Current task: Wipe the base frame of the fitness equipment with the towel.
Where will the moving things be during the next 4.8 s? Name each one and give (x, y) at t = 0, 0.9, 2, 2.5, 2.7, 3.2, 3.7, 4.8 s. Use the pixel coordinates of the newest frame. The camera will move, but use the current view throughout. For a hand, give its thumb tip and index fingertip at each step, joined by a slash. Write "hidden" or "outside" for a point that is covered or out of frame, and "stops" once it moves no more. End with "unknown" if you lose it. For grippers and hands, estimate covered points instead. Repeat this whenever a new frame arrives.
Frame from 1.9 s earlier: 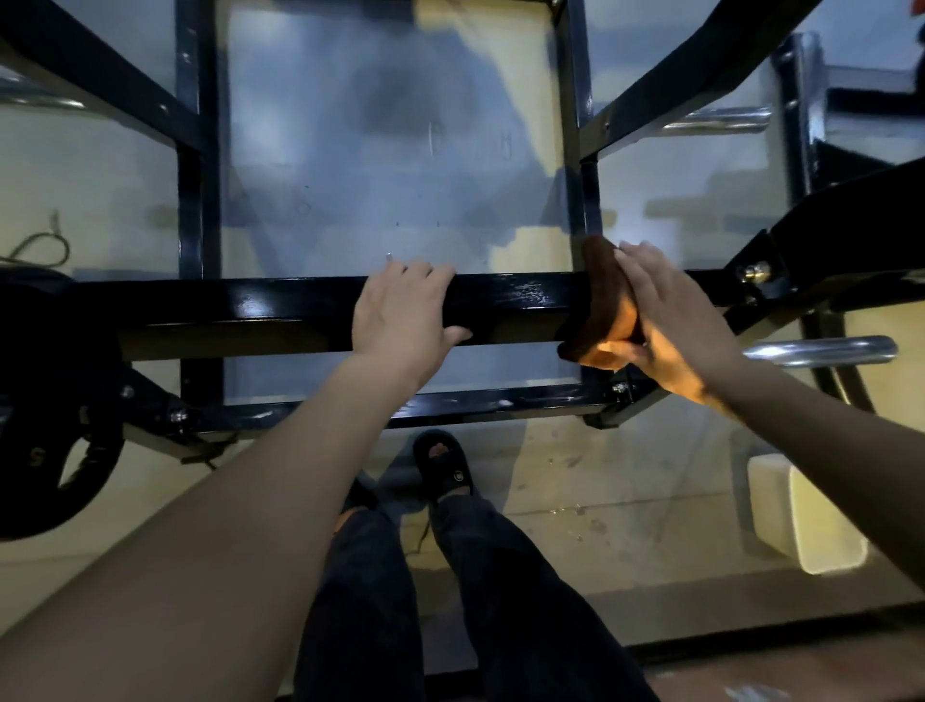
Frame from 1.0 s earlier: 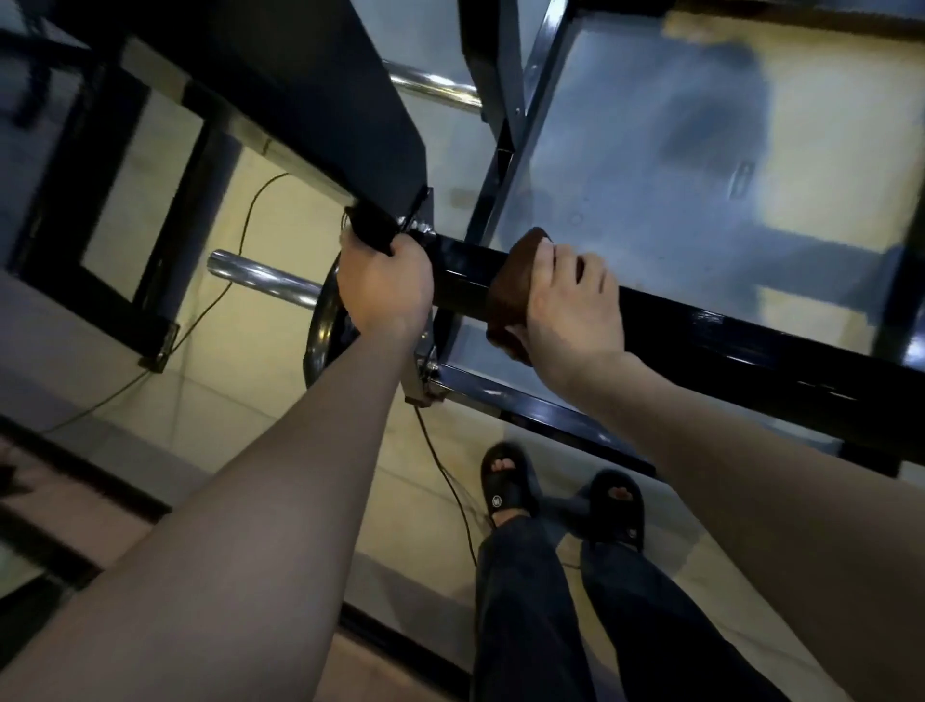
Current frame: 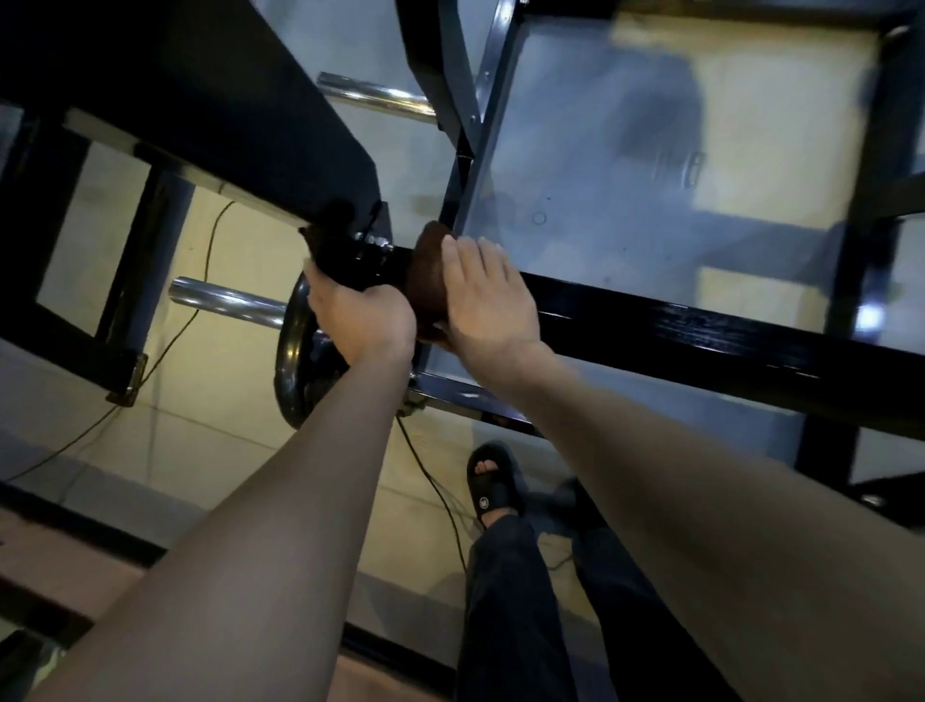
brown towel: (429, 275) (924, 548) (787, 594) (860, 619) (876, 613) (838, 564) (849, 542) (853, 545)
left hand: (369, 296)/(314, 250) (745, 470)/(758, 478) (793, 572)/(778, 580) (871, 601)/(891, 590) (897, 587)/(913, 595) (869, 529)/(869, 537) (887, 504)/(894, 513) (848, 528)/(850, 525)
right hand: (450, 319)/(456, 233) (911, 553)/outside (812, 623)/(807, 612) (901, 652)/(887, 634) (922, 654)/outside (905, 618)/(885, 597) (907, 587)/(905, 571) (888, 572)/(881, 574)

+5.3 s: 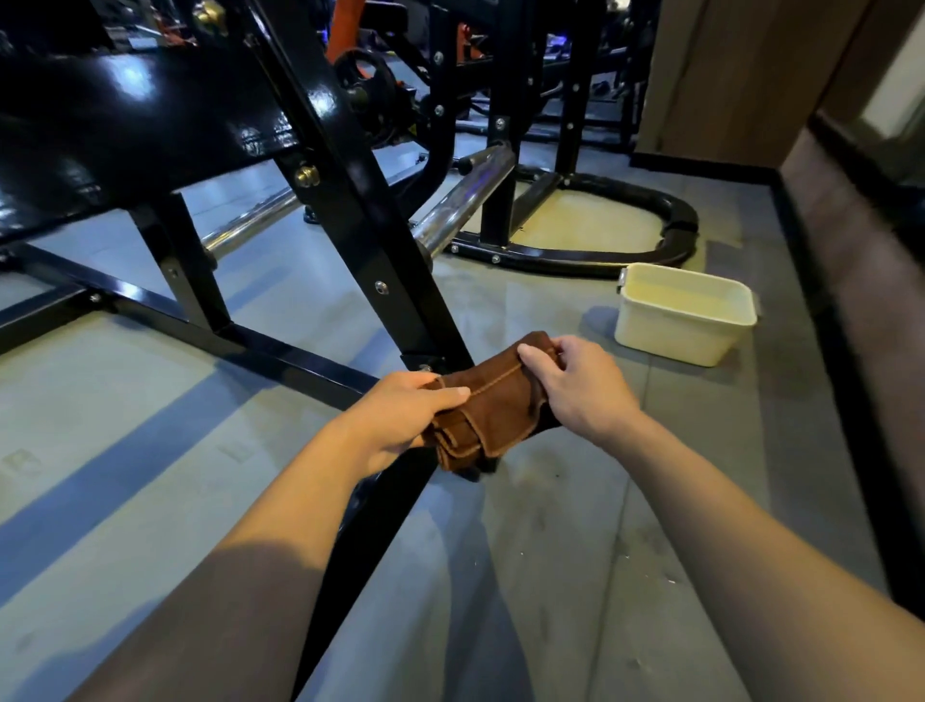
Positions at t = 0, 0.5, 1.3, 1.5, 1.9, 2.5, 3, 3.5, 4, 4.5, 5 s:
brown towel: (493, 405) (476, 387) (444, 388) (432, 436) (472, 394) (404, 414) (393, 417) (390, 431) (380, 396) (368, 432) (382, 431)
left hand: (468, 393)/(473, 395) (456, 376)/(463, 383) (416, 391)/(422, 387) (395, 431)/(414, 410) (372, 527)/(323, 499) (362, 533)/(316, 538) (352, 587)/(315, 558) (331, 599)/(294, 580) (340, 591)/(292, 569) (341, 589)/(290, 569) (341, 592)/(297, 572)
right hand: (522, 340)/(538, 371) (484, 355)/(490, 329) (442, 367)/(445, 373) (409, 415)/(407, 436) (457, 392)/(463, 379) (393, 430)/(398, 391) (394, 437)/(385, 396) (397, 442)/(377, 412) (377, 405)/(376, 383) (375, 448)/(359, 417) (389, 443)/(372, 408)

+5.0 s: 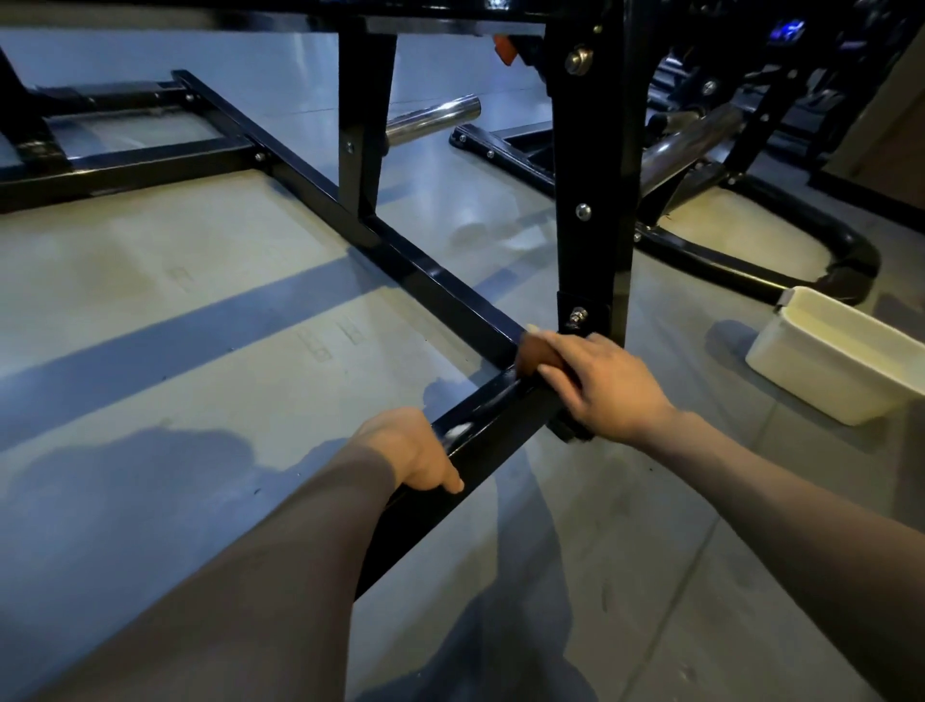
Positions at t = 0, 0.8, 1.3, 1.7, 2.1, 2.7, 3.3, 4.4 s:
brown towel: (538, 355) (500, 367) (499, 354) (503, 355) (478, 382) (468, 408) (452, 402) (479, 376)
left hand: (463, 484)/(418, 452) (436, 495)/(383, 478) (413, 536)/(353, 500) (414, 532)/(355, 499) (413, 531)/(354, 497) (411, 527)/(355, 499) (413, 532)/(355, 496) (409, 534)/(353, 499)
right hand: (543, 367)/(533, 329) (502, 384)/(489, 343) (496, 370)/(489, 340) (500, 373)/(493, 339) (482, 401)/(477, 354) (474, 424)/(454, 376) (456, 420)/(441, 375) (478, 392)/(472, 353)

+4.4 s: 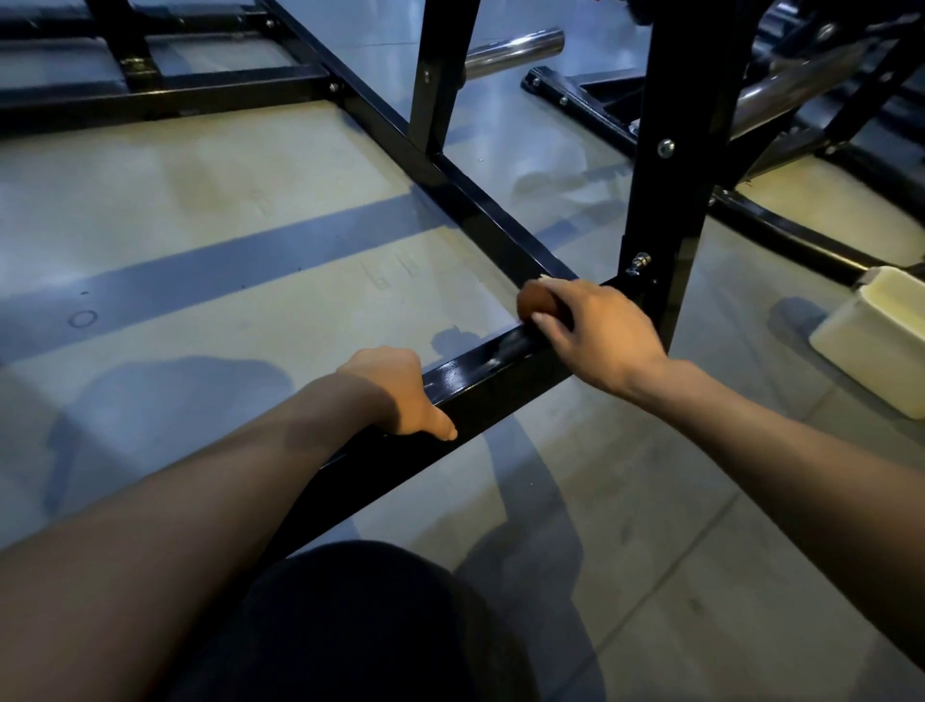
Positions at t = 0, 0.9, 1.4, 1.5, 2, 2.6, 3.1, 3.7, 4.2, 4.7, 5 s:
brown towel: (538, 301) (520, 340) (517, 339) (555, 298) (572, 304) (583, 287) (573, 294) (622, 269) (591, 276) (545, 311) (527, 307)
left hand: (459, 432)/(410, 398) (457, 429)/(407, 400) (458, 435)/(410, 398) (457, 435)/(412, 395) (459, 435)/(411, 397) (461, 424)/(416, 393) (480, 409)/(418, 402) (480, 412)/(420, 402) (480, 412)/(414, 404) (477, 414)/(400, 407) (405, 448)/(319, 452)
right hand: (535, 315)/(534, 279) (519, 360)/(503, 312) (517, 356)/(500, 310) (550, 310)/(548, 274) (571, 322)/(565, 278) (576, 296)/(579, 263) (576, 309)/(573, 277) (633, 283)/(622, 254) (599, 289)/(583, 268) (550, 328)/(533, 299) (526, 322)/(521, 297)

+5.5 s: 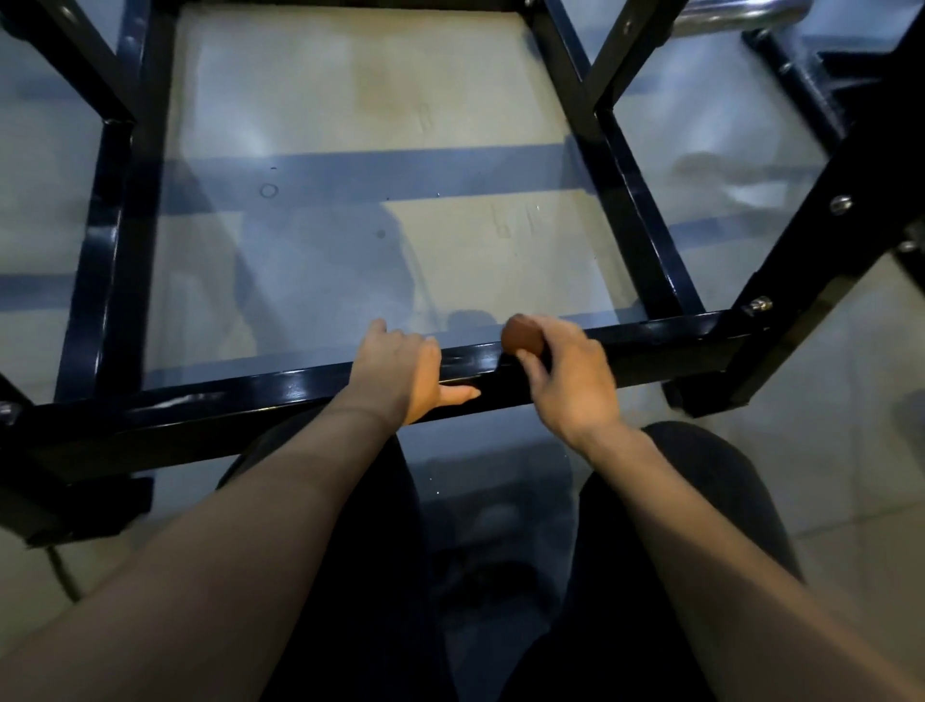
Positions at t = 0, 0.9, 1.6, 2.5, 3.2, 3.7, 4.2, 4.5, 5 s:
brown towel: (522, 336) (525, 353) (488, 359) (556, 340) (522, 347) (575, 345) (637, 325) (632, 338) (681, 312)
left hand: (475, 385)/(414, 369) (476, 387)/(415, 371) (476, 389)/(420, 366) (476, 391)/(419, 366) (488, 389)/(432, 363) stops
right hand: (520, 352)/(521, 315) (535, 365)/(529, 323) (498, 374)/(483, 334) (566, 353)/(563, 321) (536, 364)/(517, 331) (588, 367)/(572, 324) (653, 342)/(641, 306) (645, 360)/(626, 316) (688, 326)/(681, 295)

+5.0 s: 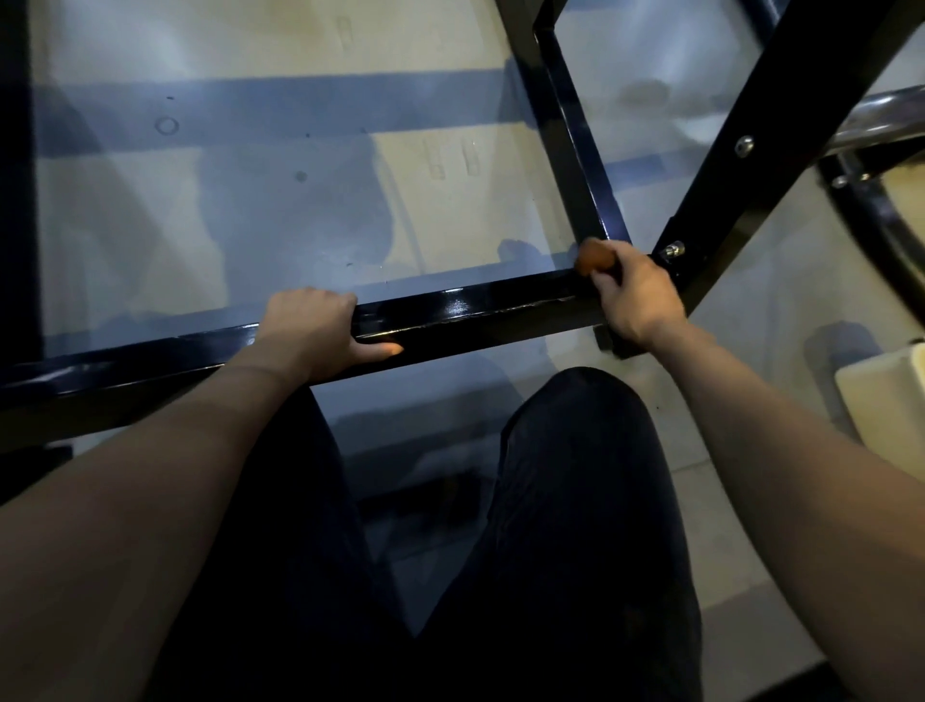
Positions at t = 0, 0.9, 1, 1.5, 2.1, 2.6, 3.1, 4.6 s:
brown towel: (596, 259) (578, 267) (580, 288) (629, 255) (619, 242) (507, 269) (451, 272) (425, 287)
left hand: (398, 345)/(338, 325) (399, 346)/(338, 326) (399, 345)/(336, 326) (399, 347)/(336, 327) (398, 349)/(336, 330) (358, 345)/(324, 298) (359, 344)/(317, 309) (386, 300)/(391, 278)
right hand: (600, 273)/(597, 241) (582, 284)/(573, 248) (588, 310)/(577, 267) (635, 269)/(630, 245) (620, 257)/(626, 244) (512, 283)/(514, 262) (451, 287)/(457, 270) (443, 280)/(477, 242)

